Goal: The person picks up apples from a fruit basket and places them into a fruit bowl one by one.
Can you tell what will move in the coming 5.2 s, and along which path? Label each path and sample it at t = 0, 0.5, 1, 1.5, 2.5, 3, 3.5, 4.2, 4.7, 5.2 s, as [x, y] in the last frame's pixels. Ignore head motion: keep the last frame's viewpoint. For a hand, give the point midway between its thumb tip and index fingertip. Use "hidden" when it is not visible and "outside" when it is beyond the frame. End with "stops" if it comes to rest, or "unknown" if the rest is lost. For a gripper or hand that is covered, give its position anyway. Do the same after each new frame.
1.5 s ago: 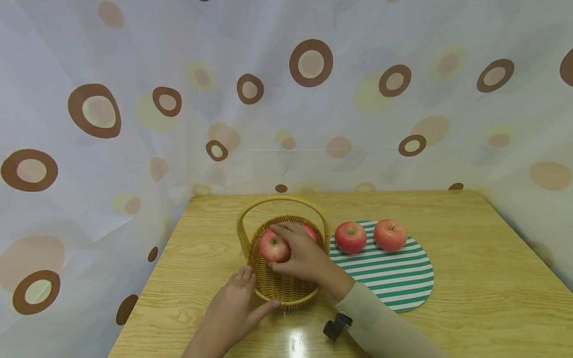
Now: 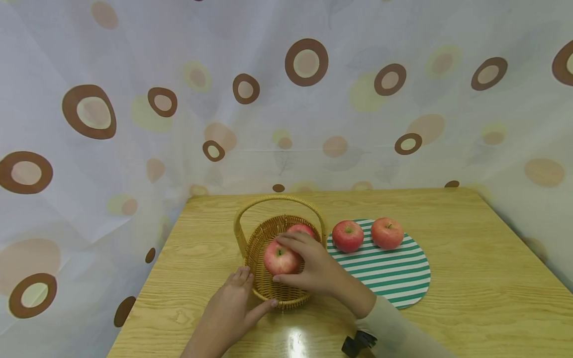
red apple: [281, 258] [285, 260] [290, 263] [297, 265] [315, 266] [329, 267] [342, 265] [367, 263] [383, 263] [393, 264]
right hand: [282, 256] [285, 259] [291, 261] [296, 262] [315, 263] [328, 264] [342, 262] [366, 261] [380, 261] [390, 258]

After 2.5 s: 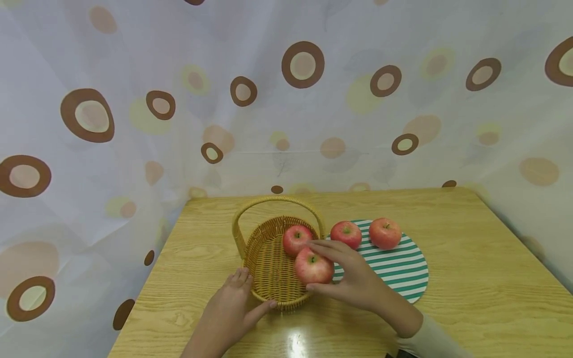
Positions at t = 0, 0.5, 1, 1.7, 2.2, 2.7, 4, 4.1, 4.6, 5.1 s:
red apple: [313, 266] [327, 267] [340, 265] [364, 263] [380, 263] [391, 263] [396, 260] stops
right hand: [313, 264] [326, 264] [340, 262] [364, 260] [378, 261] [388, 258] [396, 258] stops

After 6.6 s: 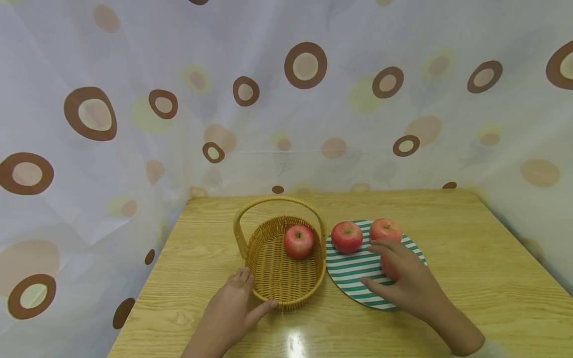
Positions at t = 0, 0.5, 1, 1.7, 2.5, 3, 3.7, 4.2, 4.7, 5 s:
right hand: [368, 262] [344, 270] [317, 276] [295, 268] [287, 257] [285, 250] [286, 246] [287, 243] [285, 248] [286, 250]

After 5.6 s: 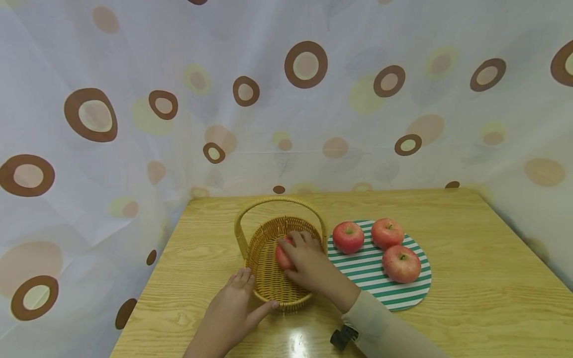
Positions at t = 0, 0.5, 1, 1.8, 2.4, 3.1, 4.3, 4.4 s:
red apple: [287, 255] [285, 259] [285, 262] [285, 267] [288, 268] [300, 271] [348, 267] [353, 266]
right hand: [287, 253] [286, 255] [285, 258] [285, 265] [288, 265] [298, 267] [346, 264] [349, 263]

